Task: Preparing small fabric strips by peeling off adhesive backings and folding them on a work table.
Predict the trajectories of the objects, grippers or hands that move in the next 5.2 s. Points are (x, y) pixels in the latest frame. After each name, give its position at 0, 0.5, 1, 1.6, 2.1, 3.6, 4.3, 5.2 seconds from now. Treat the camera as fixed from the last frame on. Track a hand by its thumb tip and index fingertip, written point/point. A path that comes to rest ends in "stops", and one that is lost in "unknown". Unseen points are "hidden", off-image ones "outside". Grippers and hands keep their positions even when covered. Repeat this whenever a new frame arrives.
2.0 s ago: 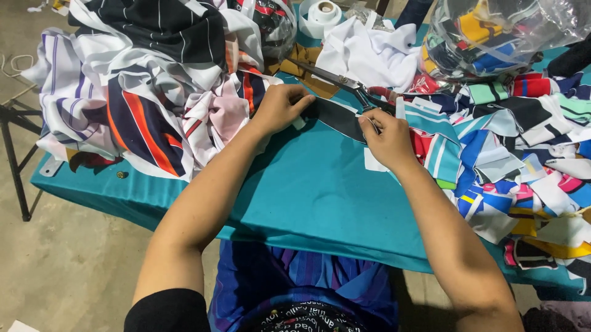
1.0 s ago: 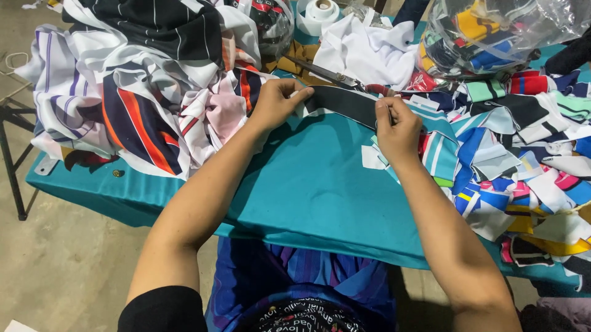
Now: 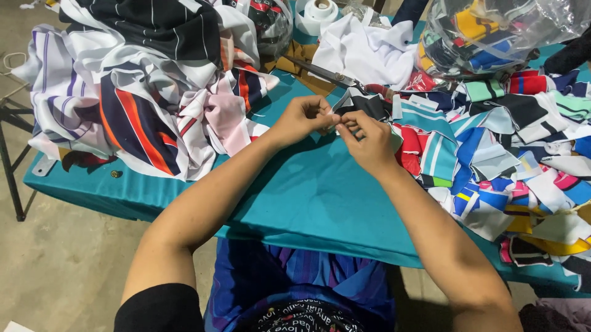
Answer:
black fabric strip with white edges: (358, 105) (356, 104) (348, 106) (348, 108) (351, 106) (351, 109) (356, 110) (307, 113)
left hand: (338, 119)/(334, 119) (311, 89)/(306, 91) (333, 118)/(335, 114) (318, 105)/(316, 100) (314, 108)/(322, 116) (327, 112)/(333, 113) (333, 122)/(340, 106) (260, 72)/(262, 67)
right hand: (336, 123)/(341, 123) (397, 98)/(392, 96) (345, 122)/(354, 102) (345, 131)/(339, 114) (349, 124)/(343, 117) (348, 122)/(342, 120) (342, 125)/(344, 123) (346, 145)/(343, 148)

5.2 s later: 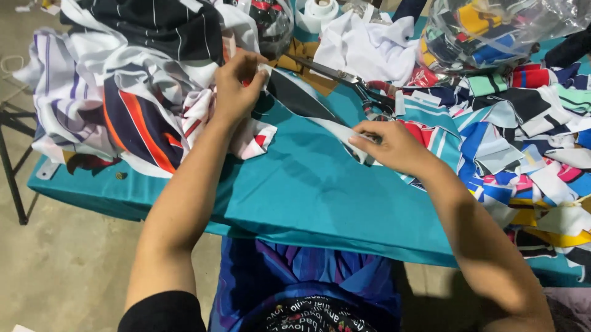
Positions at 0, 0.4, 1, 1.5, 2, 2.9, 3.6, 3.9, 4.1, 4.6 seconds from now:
black fabric strip with white edges: (311, 110) (339, 96) (329, 107) (329, 121) (339, 109) (349, 111) (357, 113) (356, 118) (355, 120) (361, 119)
left hand: (264, 69)/(266, 64) (270, 74)/(270, 68) (272, 77)/(272, 70) (276, 79)/(275, 72) (281, 86)/(283, 74) (285, 99)/(286, 94) (296, 102)/(296, 105) (296, 107)/(297, 100) (293, 106)/(300, 106) (301, 121)/(304, 115)
right hand: (351, 141)/(348, 144) (410, 116)/(398, 95) (393, 117)/(383, 104) (372, 141)/(374, 139) (399, 130)/(394, 123) (412, 114)/(417, 98) (421, 107)/(423, 105) (418, 109)/(420, 105) (418, 110)/(418, 104) (426, 105)/(431, 101)

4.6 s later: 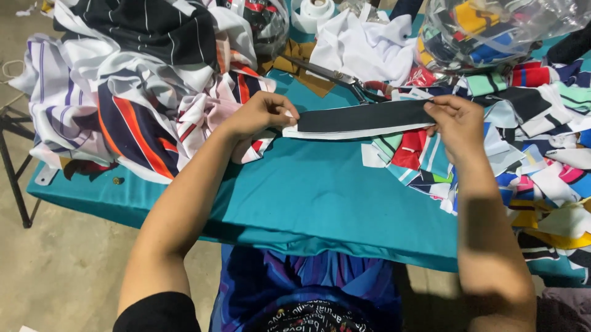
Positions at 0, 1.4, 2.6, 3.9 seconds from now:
black fabric strip with white edges: (360, 120) (321, 137) stops
left hand: (299, 124)/(302, 117) (308, 117)/(305, 124) (299, 131)/(305, 120) (296, 124)/(294, 127)
right hand: (426, 105)/(432, 100) (351, 144)/(341, 132) (326, 123)/(327, 118) (348, 134)/(346, 130)

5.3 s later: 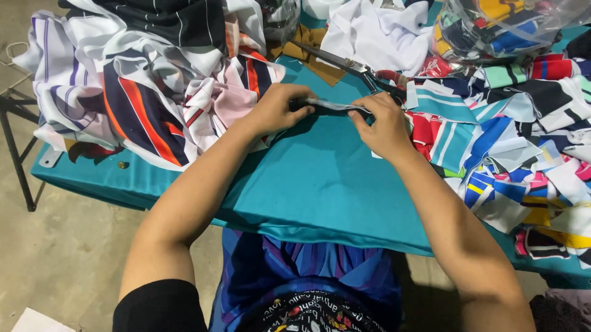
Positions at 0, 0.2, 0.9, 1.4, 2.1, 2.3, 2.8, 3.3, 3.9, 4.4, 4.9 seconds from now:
black fabric strip with white edges: (334, 108) (334, 110) (338, 109) (336, 109) (336, 114) (333, 117) (328, 118) (338, 118) stops
left hand: (312, 108)/(315, 103) (312, 110)/(314, 103) (317, 110)/(320, 106) (308, 104)/(311, 97) (310, 113)/(311, 116) (316, 111)/(316, 118) (330, 114)/(323, 126) (330, 115)/(332, 123) (329, 120)/(333, 116) (327, 117)/(334, 114) (328, 114)/(333, 112)
right hand: (353, 111)/(352, 106) (356, 114)/(353, 110) (360, 111)/(353, 108) (360, 111)/(353, 106) (360, 111)/(359, 105) (346, 117)/(348, 111) (338, 122)/(332, 113) (338, 123)/(337, 109) (340, 122)/(338, 118) (341, 121)/(339, 121) (348, 118)/(342, 117)

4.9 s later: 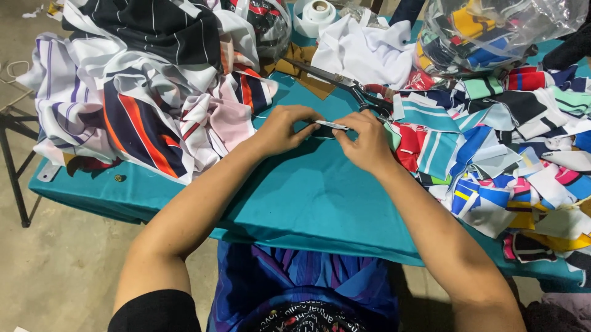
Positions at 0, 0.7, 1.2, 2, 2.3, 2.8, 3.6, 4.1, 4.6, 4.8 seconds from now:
left hand: (319, 124)/(324, 122) (317, 126)/(316, 123) (326, 136)/(324, 125) (314, 127)/(321, 123) (315, 128)/(321, 125) (316, 129)/(320, 122) (314, 130)/(320, 123) (319, 133)/(321, 123) stops
right hand: (338, 128)/(332, 127) (340, 128)/(335, 127) (334, 128)/(331, 127) (330, 130)/(326, 122) (333, 131)/(324, 125) (327, 131)/(323, 129) (330, 133)/(325, 125) (323, 133)/(323, 122) (327, 136)/(329, 124) (325, 137)/(329, 126)

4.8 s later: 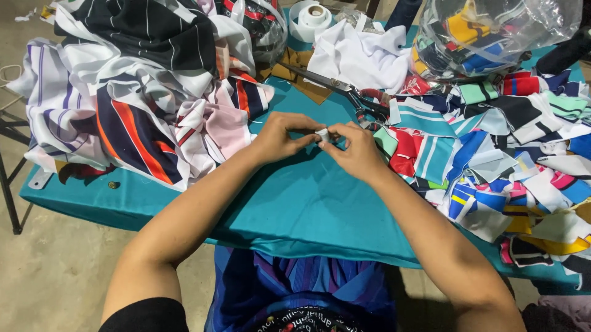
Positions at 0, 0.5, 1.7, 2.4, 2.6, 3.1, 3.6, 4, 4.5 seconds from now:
left hand: (318, 135)/(326, 125) (319, 131)/(325, 123) (364, 146)/(368, 143) (387, 167)/(376, 166) (377, 159)/(373, 163) (377, 152)/(370, 159) (400, 154)/(397, 153) (450, 129)/(452, 113) (436, 116)/(432, 121)
right hand: (324, 142)/(327, 131) (330, 131)/(328, 126) (555, 37)/(545, 34) (342, 170)/(354, 137) (369, 184)/(377, 149) (449, 154)/(464, 187) (462, 148)/(480, 148) (463, 150)/(474, 147) (479, 151)/(482, 143)

